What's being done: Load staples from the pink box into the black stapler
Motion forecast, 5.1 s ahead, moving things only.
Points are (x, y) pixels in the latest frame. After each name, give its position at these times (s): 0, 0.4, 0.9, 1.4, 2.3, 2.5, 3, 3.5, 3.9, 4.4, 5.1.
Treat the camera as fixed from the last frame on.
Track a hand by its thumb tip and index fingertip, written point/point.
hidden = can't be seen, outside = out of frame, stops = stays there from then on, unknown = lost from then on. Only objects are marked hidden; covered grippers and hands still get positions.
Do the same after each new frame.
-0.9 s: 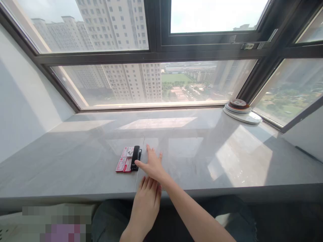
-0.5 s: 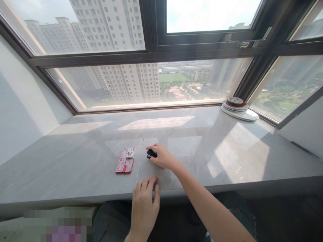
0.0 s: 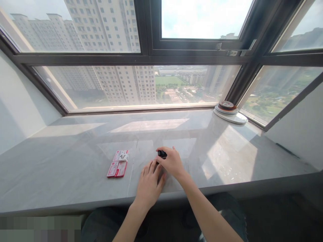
black stapler: (162, 155) (169, 154) (169, 155) (169, 155) (169, 155) (169, 155) (169, 155) (170, 158) (169, 158) stops
pink staple box: (121, 169) (121, 169) (143, 175) (171, 170) (168, 171) (171, 171) (171, 174) stops
strip of metal staples: hidden hidden hidden hidden (171, 167) (172, 168) (169, 171) (159, 161) (157, 162) hidden hidden
left hand: (163, 174)/(164, 163) (156, 171)/(155, 159) (141, 181)/(145, 174) (162, 176)/(162, 167) (161, 177)/(161, 166) (161, 173)/(159, 166) (155, 162)/(152, 156) (159, 167)/(157, 163) (158, 167)/(157, 162) (159, 166)/(158, 163) (154, 171)/(163, 164)
right hand: (159, 156)/(157, 152) (191, 148)/(185, 146) (175, 171)/(174, 173) (179, 166)/(182, 171) (173, 165)/(172, 167) (179, 167)/(178, 163) (169, 173)/(169, 170) (163, 161)/(161, 162) (164, 167)/(163, 163) (175, 154)/(173, 151) (168, 158)/(170, 157)

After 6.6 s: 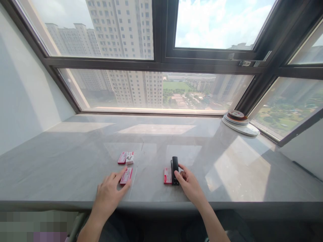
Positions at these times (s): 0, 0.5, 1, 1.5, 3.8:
black stapler: (175, 170) (175, 170) (173, 170) (173, 170) (183, 167)
pink staple box with white label: (126, 176) (164, 174) (166, 175) (166, 175) hidden
pink staple box with white label: (122, 158) (122, 158) (122, 158) (125, 175) (177, 170)
small white box: (130, 158) (130, 158) (130, 158) (130, 158) (174, 159)
left hand: (128, 180)/(126, 167) (164, 182)/(163, 166) (141, 159)/(145, 153) (124, 182)/(123, 175) (174, 157)/(169, 172)
right hand: (177, 171)/(177, 165) (176, 171)/(175, 167) (175, 172)/(174, 169) (175, 172)/(174, 169) (181, 181)/(180, 169)

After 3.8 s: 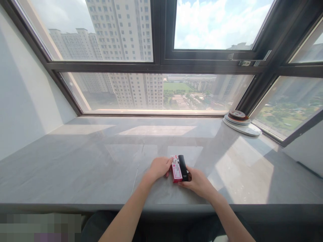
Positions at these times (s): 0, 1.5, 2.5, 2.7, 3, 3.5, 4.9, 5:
black stapler: (183, 168) (225, 163) (225, 163) (225, 163) (225, 163) (225, 163) (215, 163) (206, 164)
pink staple box with white label: (177, 171) (219, 167) (219, 167) (219, 167) (219, 167) (219, 167) (209, 166) (199, 167)
small white box: (174, 160) (211, 156) (211, 156) (211, 156) (211, 156) (211, 156) (204, 155) (195, 156)
left hand: (174, 158)/(169, 174) (167, 152)/(168, 150) (164, 153)/(166, 149) (167, 155)/(168, 149) (172, 162)/(171, 152) (173, 170)/(173, 158) (173, 171)/(174, 160) (173, 171)/(173, 161)
right hand: (181, 183)/(180, 171) (191, 177)/(193, 177) unknown

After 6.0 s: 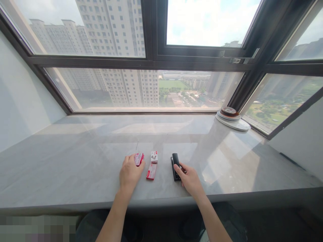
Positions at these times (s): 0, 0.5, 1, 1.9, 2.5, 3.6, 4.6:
black stapler: (176, 167) (175, 167) (174, 167) (173, 170) (162, 166) (172, 164) (172, 163)
pink staple box: (151, 171) (151, 171) (151, 171) (151, 170) (160, 179) (162, 177) (158, 177)
pink staple box with white label: (140, 162) (136, 160) (133, 152) stops
pink staple box with white label: (138, 158) (135, 158) (129, 175) (133, 164) stops
left hand: (143, 160)/(138, 156) (136, 162)/(133, 159) (129, 179)/(125, 179) (155, 169)/(151, 161) (161, 186)/(165, 171) (157, 182)/(156, 175) (156, 182)/(158, 172)
right hand: (177, 165)/(175, 164) (176, 166)/(174, 164) (176, 166)/(175, 164) (175, 169)/(178, 162) (162, 167)/(158, 159) (168, 171)/(170, 178) (157, 166)/(158, 166)

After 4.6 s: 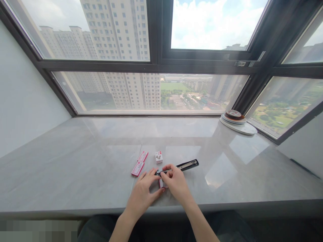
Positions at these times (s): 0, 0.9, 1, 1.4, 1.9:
pink staple box: (164, 184) (166, 182) (169, 182) stops
left hand: (162, 188)/(163, 178) (158, 185)/(155, 182) (157, 182)/(154, 188) (164, 182)/(164, 182) (166, 181)/(166, 177)
right hand: (162, 172)/(163, 171) (176, 179)/(176, 182) (182, 177)/(184, 184) (180, 179)/(184, 186) (180, 164)/(180, 162)

